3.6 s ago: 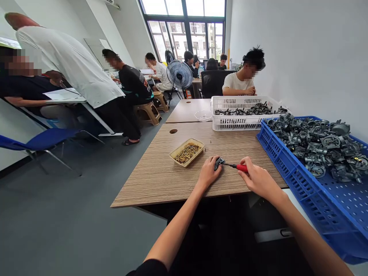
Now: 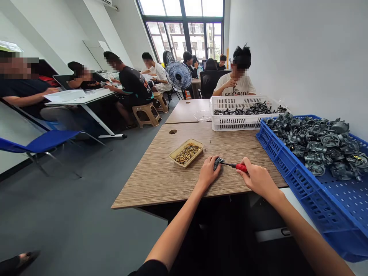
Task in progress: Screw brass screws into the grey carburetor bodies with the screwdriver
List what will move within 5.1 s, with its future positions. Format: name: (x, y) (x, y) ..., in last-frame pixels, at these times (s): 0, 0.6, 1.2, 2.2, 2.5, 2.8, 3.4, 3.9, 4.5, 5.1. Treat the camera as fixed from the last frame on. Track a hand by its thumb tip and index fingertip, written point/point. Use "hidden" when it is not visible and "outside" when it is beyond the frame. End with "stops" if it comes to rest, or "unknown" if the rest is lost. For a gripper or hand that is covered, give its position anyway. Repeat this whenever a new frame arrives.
red-handled screwdriver: (235, 166) (235, 164) (235, 166) (235, 165) (236, 165) (236, 166) (236, 165) (245, 157) (243, 159) (240, 161)
left hand: (219, 164)/(220, 156) (219, 163)/(220, 156) (219, 164)/(220, 156) (219, 163)/(219, 156) (219, 163)/(219, 156) (219, 163)/(220, 156) (220, 164)/(221, 157) (221, 163)/(221, 157) (221, 163)/(218, 153) (207, 157)/(206, 157)
right hand: (238, 170)/(242, 169) (240, 169)/(241, 169) (240, 170)/(240, 168) (241, 169)/(241, 167) (240, 168)/(243, 167) (240, 170)/(241, 167) (239, 166)/(244, 168) (249, 158)/(253, 159) (242, 165)/(244, 160) (213, 169)/(215, 157)

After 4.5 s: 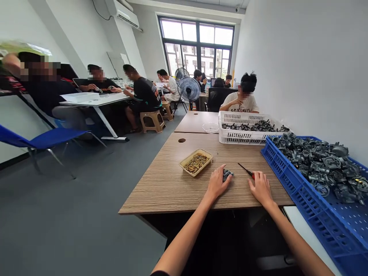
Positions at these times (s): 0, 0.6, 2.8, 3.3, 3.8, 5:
grey carburetor body: (227, 175) (224, 176) outside hidden hidden hidden
left hand: (229, 175)/(226, 165) (216, 168)/(215, 168) (221, 175)/(221, 175) (222, 177)/(221, 177) stops
right hand: (249, 178)/(251, 174) (221, 180)/(223, 169) outside (316, 173)/(320, 171) unknown

